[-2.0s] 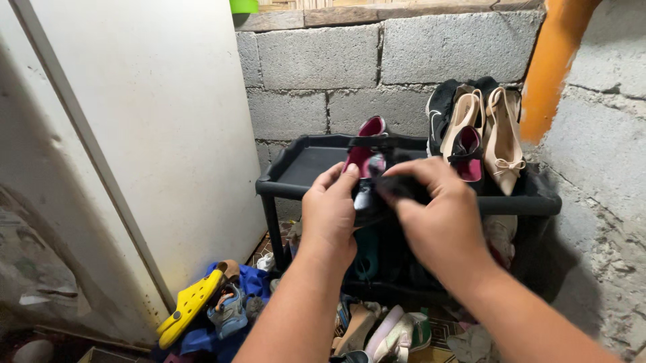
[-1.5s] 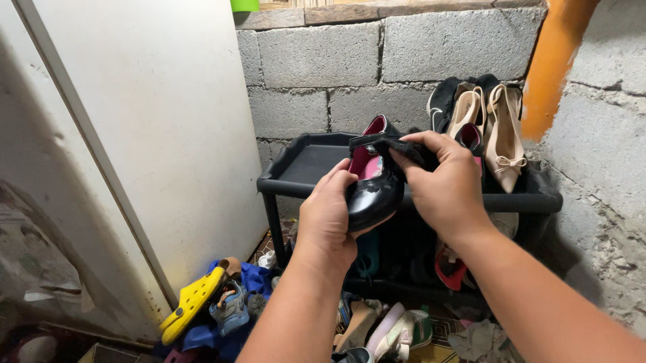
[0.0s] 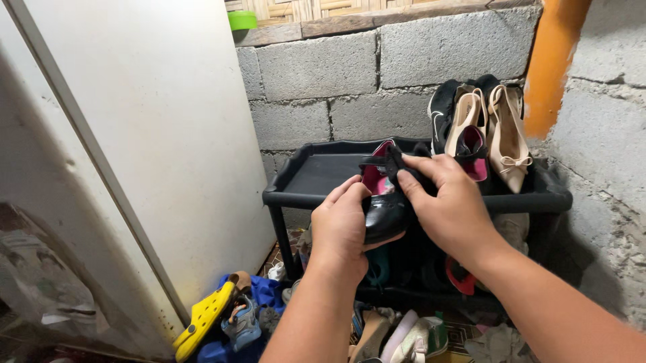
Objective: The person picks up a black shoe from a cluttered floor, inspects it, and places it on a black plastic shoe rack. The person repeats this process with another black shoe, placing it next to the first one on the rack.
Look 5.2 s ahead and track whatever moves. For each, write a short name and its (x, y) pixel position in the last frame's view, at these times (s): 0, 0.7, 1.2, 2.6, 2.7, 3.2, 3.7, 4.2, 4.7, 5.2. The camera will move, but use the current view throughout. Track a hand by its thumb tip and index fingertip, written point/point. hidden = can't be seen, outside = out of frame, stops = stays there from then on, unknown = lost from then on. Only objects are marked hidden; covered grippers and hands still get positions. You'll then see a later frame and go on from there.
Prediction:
black strap shoe with pink lining: (384, 192) (386, 188) (387, 190) (379, 180) (378, 181) (374, 193) (359, 195) (397, 198) (395, 223) (402, 223)
black wiping cloth: (416, 169) (432, 148) (433, 140) (429, 156) (426, 159) (395, 186) (384, 205) (429, 202) (425, 213) (426, 199)
left hand: (367, 184)/(369, 172) (365, 186)/(372, 168) (359, 188)/(371, 173) (357, 179)/(372, 160) (354, 178)/(368, 171) (356, 179)/(362, 168) (335, 186)/(342, 175) (372, 194)/(371, 188) (392, 182)/(387, 177) (387, 197)/(381, 179)
right hand: (400, 178)/(405, 155) (423, 153)/(424, 151) (421, 141)/(417, 136) (414, 157)/(418, 143) (411, 162)/(414, 150) (390, 199)/(389, 191) (398, 195)/(390, 198) (443, 171)/(406, 178) (426, 178)/(400, 183) (429, 179)/(396, 186)

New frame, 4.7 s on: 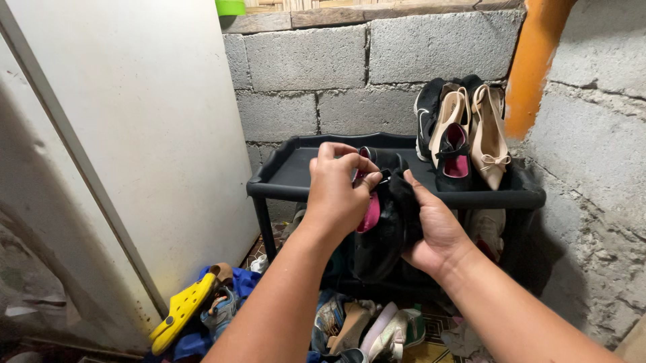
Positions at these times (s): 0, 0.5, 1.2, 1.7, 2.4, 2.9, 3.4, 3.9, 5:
black strap shoe with pink lining: (376, 216) (384, 217) (391, 218) (367, 240) (362, 237) (381, 244) (374, 234) (374, 235) (374, 216)
black wiping cloth: (406, 207) (408, 193) (415, 201) (393, 222) (371, 206) (372, 201) (386, 204) (366, 187) (398, 165)
left hand: (374, 176)/(370, 170) (369, 190)/(364, 172) (358, 170)/(341, 170) (342, 208)/(346, 193) (333, 203)/(334, 207) (362, 193)/(339, 200) (336, 197)/(353, 204) (345, 203)/(366, 208) (334, 209)/(349, 204)
right hand: (408, 172)/(382, 177) (411, 173)/(379, 180) (399, 191)/(366, 201) (381, 208)/(364, 221) (357, 219)/(360, 198) (369, 208)/(373, 188) (372, 222)/(379, 195) (351, 204)/(364, 174) (382, 174)/(406, 161)

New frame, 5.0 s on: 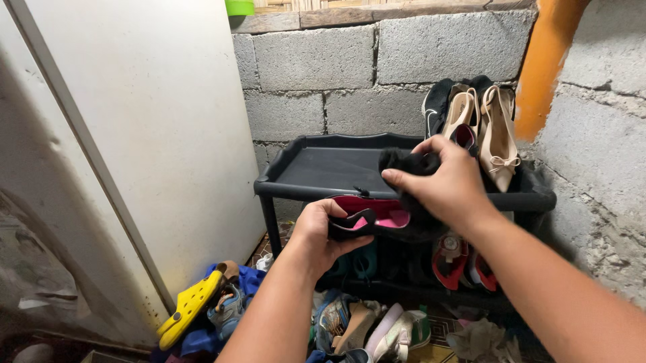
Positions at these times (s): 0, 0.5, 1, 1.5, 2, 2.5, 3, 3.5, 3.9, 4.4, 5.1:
black strap shoe with pink lining: (382, 218) (353, 219) (355, 216) (352, 223) (354, 215) (359, 213) (360, 213) (370, 210) (381, 222) (369, 223) (375, 223)
black wiping cloth: (407, 166) (361, 208) (421, 204) (362, 210) (379, 223) (442, 170) (374, 194) (410, 181) (403, 178) (398, 213) (393, 206)
left hand: (342, 210)/(356, 205) (328, 187)/(356, 199) (334, 193)/(340, 201) (312, 182)/(324, 199) (322, 188)/(323, 204) (310, 188)/(310, 206) (326, 186)/(325, 200) (353, 194)/(328, 202) (373, 220)/(356, 221) (344, 199)/(345, 228) (353, 194)/(348, 227)
right hand: (390, 175)/(414, 163) (370, 239)/(349, 229) (371, 242)/(335, 223) (378, 259)/(356, 226) (381, 255)/(350, 231) (438, 172)/(440, 157) (386, 206)/(368, 187) (393, 191)/(397, 188) (391, 185)/(391, 179) (386, 219)/(373, 206) (380, 219)/(381, 222)

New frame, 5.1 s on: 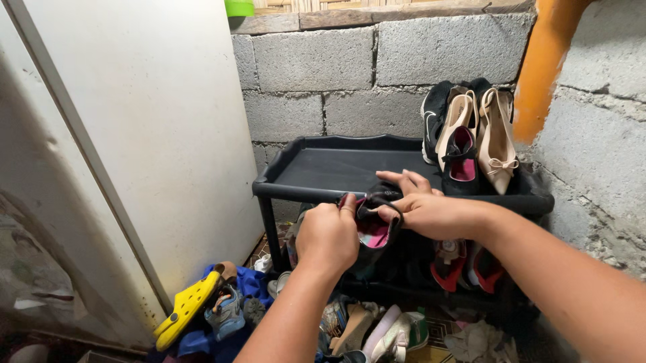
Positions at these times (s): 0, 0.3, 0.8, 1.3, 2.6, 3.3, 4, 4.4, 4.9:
black strap shoe with pink lining: (373, 224) (373, 210) (371, 206) (375, 201) (370, 198) (365, 204) (377, 230) (379, 234) (383, 247)
black wiping cloth: (392, 207) (400, 220) (380, 208) (439, 148) (408, 161) (389, 178) (385, 199) (385, 197) (390, 204)
left hand: (351, 194)/(346, 227) (350, 186)/(348, 219) (342, 184)/(345, 212) (346, 184)/(346, 215) (351, 200)/(352, 202) (347, 220)/(335, 180) (346, 202)/(322, 181) (354, 207)/(326, 184) (354, 210)/(329, 185)
right hand: (379, 219)/(379, 222) (388, 202)/(379, 197) (386, 199)/(373, 204) (449, 135)/(440, 139) (409, 152)/(404, 149) (385, 175)/(382, 166) (356, 196)/(346, 187) (362, 197)/(351, 190) (373, 199)/(358, 197)

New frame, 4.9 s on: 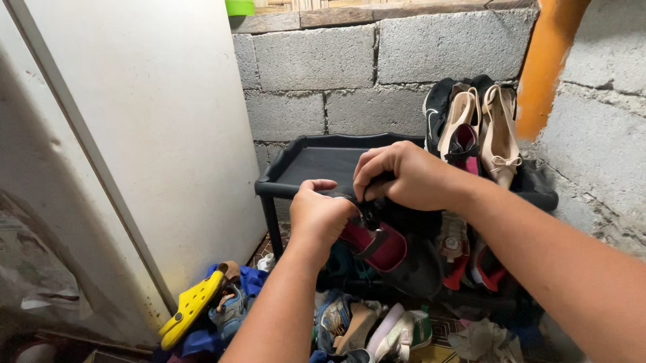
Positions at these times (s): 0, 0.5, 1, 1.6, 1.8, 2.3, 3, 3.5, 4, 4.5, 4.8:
black strap shoe with pink lining: (387, 245) (388, 250) (371, 255) (373, 249) (370, 252) (370, 250) (365, 251) (367, 220) (367, 206) (354, 168) (382, 199)
black wiping cloth: (394, 202) (383, 193) (381, 190) (378, 178) (378, 174) (381, 176) (379, 179) (404, 208) (396, 202) (360, 162) (374, 173)
left hand: (358, 208)/(333, 184) (358, 209)/(340, 187) (350, 195)/(347, 182) (351, 184)/(348, 171) (351, 183)/(351, 173) (350, 185)/(347, 173) (353, 185)/(346, 173) (347, 173)/(329, 178) (327, 159)/(347, 189) (335, 148)/(355, 171) (350, 151)/(368, 176)
right hand: (377, 197)/(362, 196) (354, 177)/(353, 167) (348, 188)/(343, 181) (357, 186)/(353, 176) (355, 178)/(350, 172) (353, 178)/(349, 171) (348, 170)/(347, 169) (382, 150)/(379, 154) (387, 129)/(382, 134) (369, 175)/(362, 162) (385, 168)/(364, 172)

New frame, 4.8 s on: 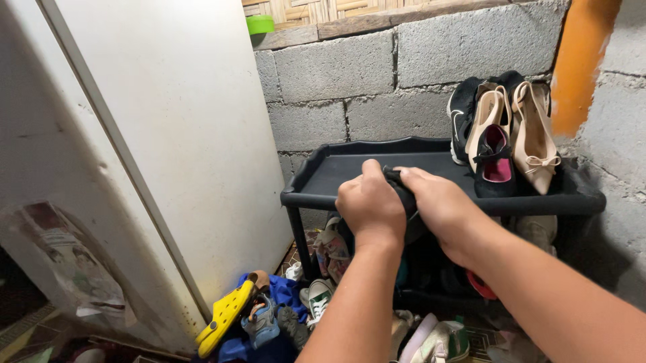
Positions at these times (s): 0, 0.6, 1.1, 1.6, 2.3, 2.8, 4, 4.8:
black strap shoe with pink lining: (406, 207) (411, 207) (424, 203) (399, 188) (412, 191) (423, 191) (376, 217) (351, 210)
black wiping cloth: (397, 180) (422, 168) (454, 151) (413, 145) (448, 181) (440, 158) (400, 137) hidden
left hand: (371, 161)/(391, 184) (390, 146)/(392, 187) (411, 170)/(394, 198) (376, 154)/(369, 186) (379, 164)/(372, 196) (406, 170)/(392, 184) (326, 159)/(374, 201) (369, 144)/(412, 171)
right hand: (407, 175)/(386, 180) (425, 167)/(421, 159) (440, 145)/(443, 146) (401, 146)/(422, 134) (429, 151)/(414, 167) (418, 161)/(418, 155) (386, 151)/(400, 151) (401, 195)/(396, 178)

